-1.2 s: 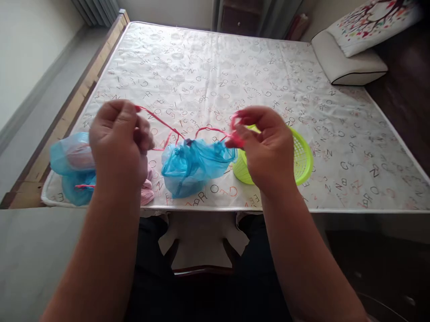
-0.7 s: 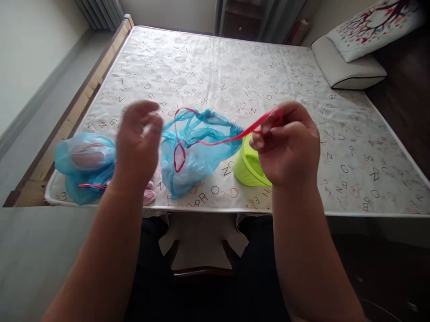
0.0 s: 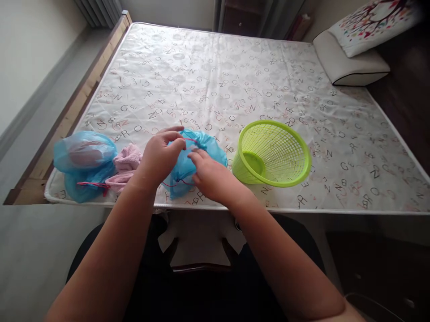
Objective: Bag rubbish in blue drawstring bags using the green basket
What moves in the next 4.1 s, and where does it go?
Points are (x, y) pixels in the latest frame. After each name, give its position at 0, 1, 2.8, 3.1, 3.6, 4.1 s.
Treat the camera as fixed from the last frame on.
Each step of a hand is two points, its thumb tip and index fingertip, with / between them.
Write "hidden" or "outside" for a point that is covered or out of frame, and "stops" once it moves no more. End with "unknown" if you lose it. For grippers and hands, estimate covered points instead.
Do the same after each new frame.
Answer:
blue plastic bag with red drawstring: (195, 161) (194, 166) (196, 191) (184, 199) (178, 191) (199, 167)
white plastic bag of orange rubbish: hidden hidden (208, 100) (185, 132) (180, 125) (180, 125)
left hand: (182, 140)/(185, 148) (162, 145)/(160, 144) (145, 158)/(161, 151) (157, 164)/(174, 159) (165, 161)/(170, 138) (178, 177)/(180, 162)
right hand: (197, 173)/(188, 160) (199, 161)/(195, 159) (209, 106)/(211, 96) (181, 131)/(192, 112) unknown

